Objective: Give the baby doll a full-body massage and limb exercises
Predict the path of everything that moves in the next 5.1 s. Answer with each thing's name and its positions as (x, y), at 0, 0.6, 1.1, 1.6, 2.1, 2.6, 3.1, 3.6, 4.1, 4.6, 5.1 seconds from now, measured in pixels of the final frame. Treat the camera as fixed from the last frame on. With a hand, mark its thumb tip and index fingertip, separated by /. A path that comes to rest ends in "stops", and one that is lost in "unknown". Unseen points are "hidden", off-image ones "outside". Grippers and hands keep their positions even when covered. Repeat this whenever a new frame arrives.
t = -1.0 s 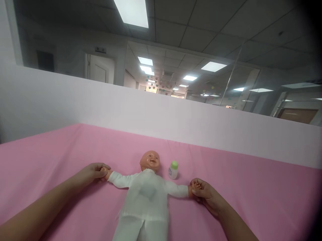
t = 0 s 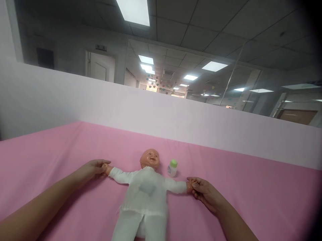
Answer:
left hand: (108, 167)/(111, 163) (111, 168)/(109, 171) (109, 164)/(110, 168) (109, 173)/(110, 167) (110, 168)/(109, 170) (116, 176)/(114, 175) (124, 178)/(123, 177) (130, 192)/(140, 181) (119, 167)/(115, 170) (125, 171)/(124, 169) (132, 189)/(141, 178)
right hand: (192, 184)/(189, 181) (189, 186)/(196, 189) (192, 178)/(192, 185) (191, 187)/(189, 179) (190, 183)/(194, 191) (187, 184)/(185, 178) (181, 180)/(184, 172) (169, 201)/(161, 190) (184, 179)/(188, 175) (180, 180)/(185, 168) (166, 200)/(158, 194)

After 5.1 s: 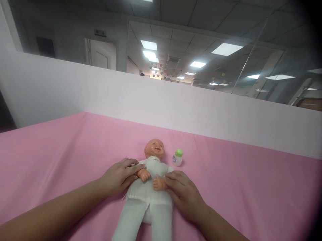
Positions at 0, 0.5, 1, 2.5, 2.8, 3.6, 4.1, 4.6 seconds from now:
left hand: (136, 176)/(145, 165) (123, 151)/(121, 154) (124, 156)/(123, 147) (125, 155)/(123, 146) (134, 171)/(140, 161) (125, 153)/(125, 150) (126, 155)/(126, 148) (134, 176)/(142, 166)
right hand: (170, 187)/(162, 181) (190, 164)/(193, 158) (190, 165)/(198, 156) (189, 167)/(196, 158) (178, 178)/(177, 166) (193, 162)/(195, 155) (188, 165)/(192, 159) (173, 184)/(166, 173)

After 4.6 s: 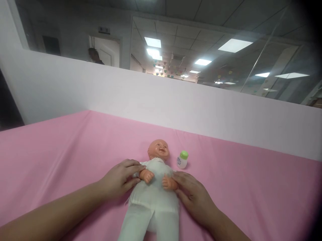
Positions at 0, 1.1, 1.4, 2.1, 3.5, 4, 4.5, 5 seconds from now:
left hand: (137, 180)/(146, 170) (137, 172)/(143, 161) (137, 182)/(148, 172) (126, 156)/(124, 155) (124, 153)/(119, 145) (135, 201)/(152, 179) (136, 226)/(152, 192) unknown
right hand: (178, 190)/(171, 177) (185, 182)/(187, 170) (177, 195)/(171, 186) (198, 169)/(200, 165) (197, 168)/(204, 160) (196, 170)/(203, 162) (190, 171)/(193, 161) (177, 182)/(177, 166)

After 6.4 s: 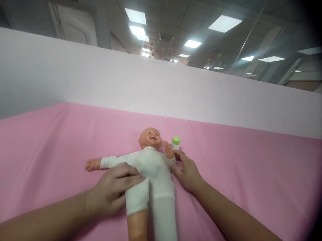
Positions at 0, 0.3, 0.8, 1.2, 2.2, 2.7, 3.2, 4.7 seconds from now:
left hand: (134, 188)/(149, 179) (134, 237)/(155, 219) (134, 182)/(146, 175) (136, 178)/(144, 177) (135, 188)/(149, 179) (134, 178)/(145, 167) outside/(151, 216) (132, 208)/(148, 196)
right hand: (170, 163)/(171, 151) (185, 151)/(187, 143) (177, 158)/(176, 147) (170, 168)/(163, 156) (177, 159)/(178, 148) (169, 167)/(167, 155) (187, 155)/(187, 152) (183, 152)/(186, 148)

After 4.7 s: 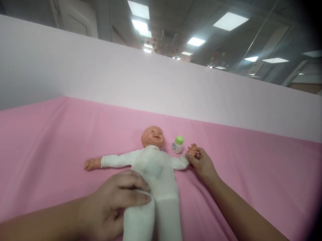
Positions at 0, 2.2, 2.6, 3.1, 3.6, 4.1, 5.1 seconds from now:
baby doll in white outfit: (154, 182) (153, 181) (153, 180) (153, 183) (150, 179) (146, 179) (154, 181)
left hand: (135, 213)/(154, 202) (138, 184)/(145, 182) outside/(159, 239) (133, 226)/(147, 189) (141, 176)/(137, 157) (125, 152)/(121, 142) (139, 185)/(152, 164)
right hand: (187, 153)/(190, 149) (173, 167)/(170, 154) (190, 151)/(192, 146) (185, 159)/(183, 153) (168, 184)/(159, 172) outside/(144, 234) (179, 174)/(175, 164)

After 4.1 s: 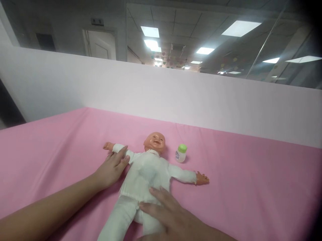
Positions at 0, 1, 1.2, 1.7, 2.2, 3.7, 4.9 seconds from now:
baby doll in white outfit: (146, 184) (151, 187) (151, 188) (152, 187) (150, 183) stops
left hand: (129, 156)/(127, 147) (139, 190)/(152, 170) (138, 190)/(152, 170) (130, 154)/(127, 145) (132, 161)/(133, 146) (138, 165)/(135, 143) (126, 150)/(127, 151)
right hand: outside/(137, 239) (178, 182)/(172, 170) (174, 191)/(169, 174) outside outside/(156, 239) unknown

